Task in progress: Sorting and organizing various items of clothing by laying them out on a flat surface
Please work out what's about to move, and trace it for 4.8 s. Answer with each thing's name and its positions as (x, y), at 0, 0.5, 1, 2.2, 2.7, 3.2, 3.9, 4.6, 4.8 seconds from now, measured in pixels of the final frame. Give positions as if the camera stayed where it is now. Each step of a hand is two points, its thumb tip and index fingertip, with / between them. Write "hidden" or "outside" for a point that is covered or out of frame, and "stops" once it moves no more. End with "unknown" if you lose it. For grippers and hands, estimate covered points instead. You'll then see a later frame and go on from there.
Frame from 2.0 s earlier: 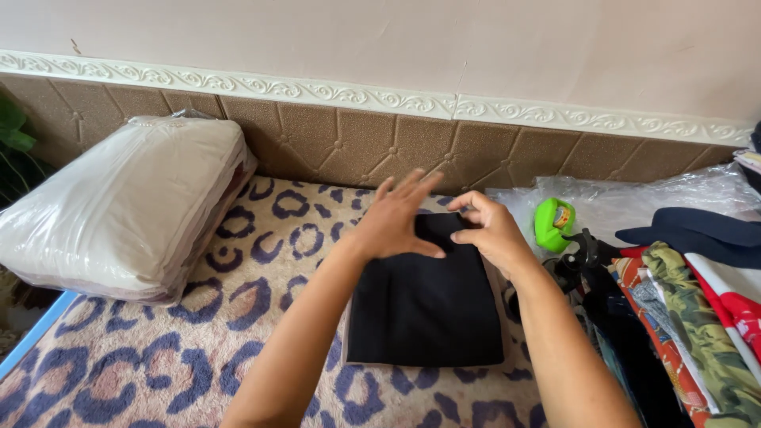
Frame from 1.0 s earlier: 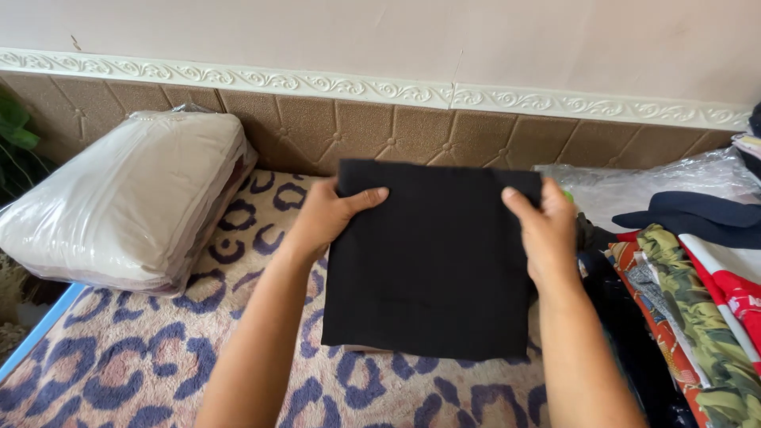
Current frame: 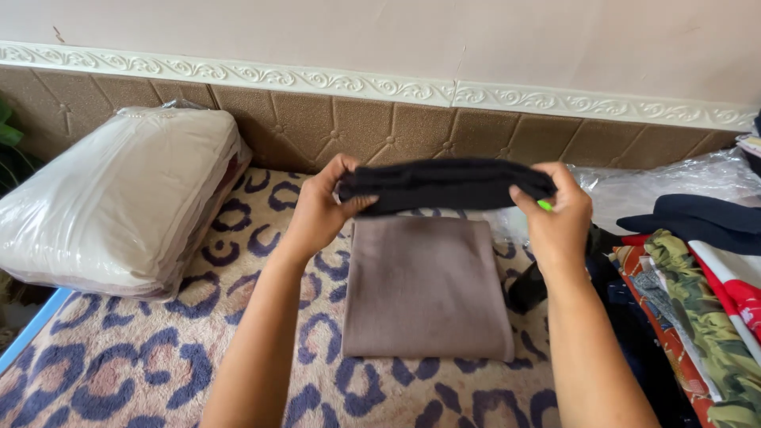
black folded garment: (442, 187) (428, 271) (429, 278) stops
black spray bottle: (527, 289) (527, 289) (527, 289) (527, 289) (527, 289) (527, 289) (522, 325) (540, 256) (558, 247)
left hand: (373, 203)/(367, 181) (367, 296)/(369, 306) (330, 299)/(362, 295) (373, 336)/(391, 316) (376, 296)/(375, 265) (358, 238)/(337, 222) (336, 238)/(345, 228) (335, 233)/(337, 225) (353, 235)/(348, 218)
right hand: (511, 197)/(525, 177) (510, 328)/(493, 310) (530, 330)/(501, 322) (514, 334)/(495, 317) (540, 330)/(510, 293) (494, 280)/(515, 262) (492, 325)/(488, 300) (542, 248)/(608, 218) (542, 357)/(590, 290)

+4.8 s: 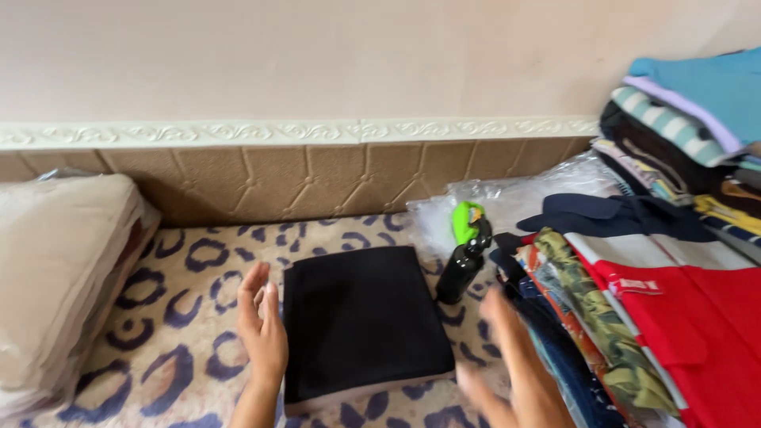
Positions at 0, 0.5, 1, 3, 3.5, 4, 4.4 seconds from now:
red and navy collared shirt: (672, 291) (717, 317) (695, 313) outside outside outside outside
left hand: (272, 287)/(265, 269) (578, 246)/(557, 262) (588, 213)/(536, 214) outside outside (742, 32)/(739, 9) (663, 83)/(660, 73)
right hand: (470, 370)/(498, 296) (693, 230)/(698, 217) (688, 228)/(720, 237) unknown

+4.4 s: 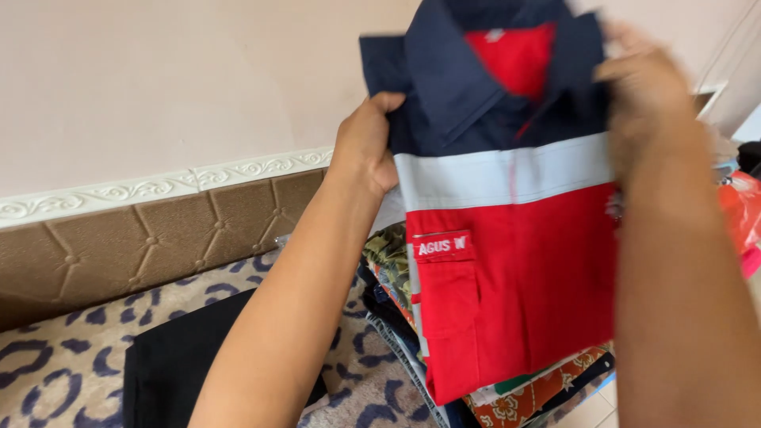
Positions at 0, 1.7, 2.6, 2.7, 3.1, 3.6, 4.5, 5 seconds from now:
black folded garment: (178, 363) (178, 363) (178, 363) (178, 363) (178, 363) (178, 363) (178, 363) (196, 374)
black spray bottle: (317, 292) (317, 292) (317, 292) (317, 292) (317, 292) (317, 292) (319, 291) (342, 267)
red and navy collared shirt: (514, 208) hidden outside outside outside outside stops
left hand: (407, 103)/(407, 95) outside outside outside outside outside (174, 390)/(119, 382) (164, 388)/(143, 395)

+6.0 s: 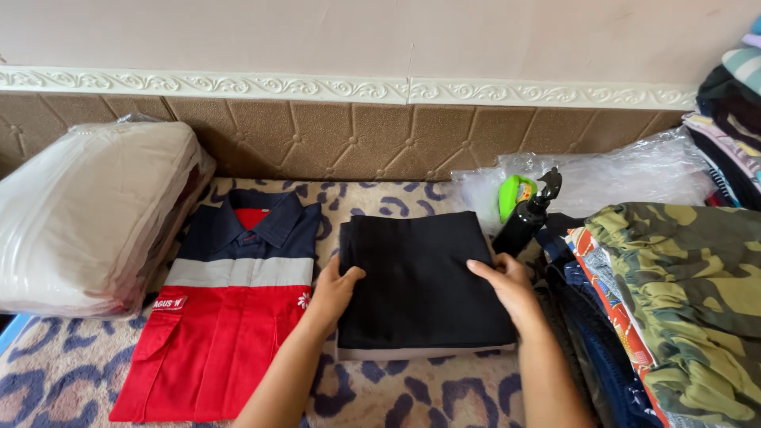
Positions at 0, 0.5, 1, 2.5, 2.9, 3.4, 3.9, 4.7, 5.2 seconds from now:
red and navy collared shirt: (226, 303) (226, 303) (201, 296) (193, 326) stops
camouflage pants: (690, 303) (690, 303) (690, 303) (690, 303) (690, 303) (730, 320) outside (428, 145) (410, 165)
left hand: (361, 271)/(355, 260) (324, 382)/(326, 322) (208, 370)/(206, 336) (357, 294)/(341, 242) (641, 216)/(606, 187) (659, 242)/(625, 213) outside (309, 114)/(296, 93) (322, 170)/(316, 153)
right hand: (465, 264)/(480, 266) (454, 261)/(460, 243) (292, 225)/(304, 245) (427, 131)/(431, 132) outside (759, 226)/outside outside (606, 47)/(604, 7) (515, 168)/(532, 155)

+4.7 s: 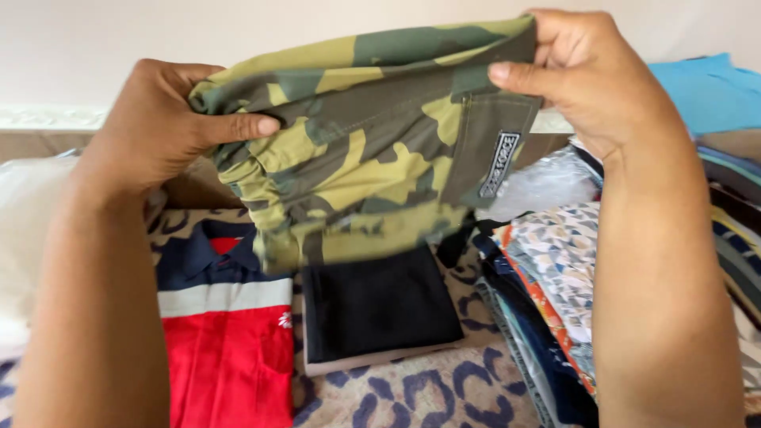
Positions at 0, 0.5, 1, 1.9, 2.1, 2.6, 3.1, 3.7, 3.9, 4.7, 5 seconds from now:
camouflage pants: (375, 143) (346, 172) (348, 306) (354, 290) (356, 278) (400, 244) (142, 295) (169, 352) (273, 280) stops
white triangle-patterned shorts: (565, 256) (565, 256) (565, 256) (565, 256) (565, 256) (565, 256) (565, 256) (565, 256) (565, 256) (565, 256) (631, 244)
left hand: (280, 129)/(268, 114) (286, 185)/(280, 170) (255, 341)/(283, 317) (323, 283)/(292, 242) (346, 254)/(321, 214) (320, 243)/(315, 214) (126, 283)/(124, 286) (140, 328)/(129, 315) (156, 306)/(109, 272) (562, 237)/(520, 227) (572, 216)/(531, 227)
right hand: (488, 79)/(483, 55) (445, 173)/(456, 162) (400, 384)/(396, 383) (306, 339)/(325, 259) (378, 270)/(375, 233) (455, 162)/(449, 136) (288, 243)/(288, 221) (264, 297)/(269, 257) (268, 291)/(271, 241) (617, 237)/(629, 229) (595, 224)/(601, 207)

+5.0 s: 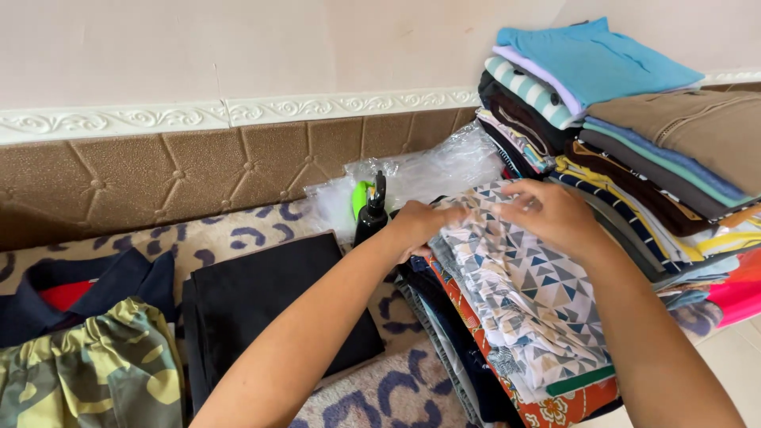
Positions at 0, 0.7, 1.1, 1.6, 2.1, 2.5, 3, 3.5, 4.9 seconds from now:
white triangle-patterned shorts: (523, 273) (523, 280) (534, 278) (531, 270) (536, 267) (571, 255) (629, 161) (304, 156) (95, 374)
left hand: (475, 209)/(440, 219) (464, 210)/(426, 218) (486, 203)/(434, 189) (472, 225)/(460, 191) (469, 221)/(443, 188) (484, 212)/(442, 178) (498, 204)/(485, 158) (174, 121)/(121, 61) (474, 217)/(435, 213)
right hand: (498, 214)/(504, 192) (532, 217)/(520, 194) (545, 201)/(554, 184) (546, 203)/(560, 186) (540, 193)/(557, 179) (598, 154)/(586, 142) (727, 29)/outside (474, 96)/(470, 64) (537, 214)/(548, 210)

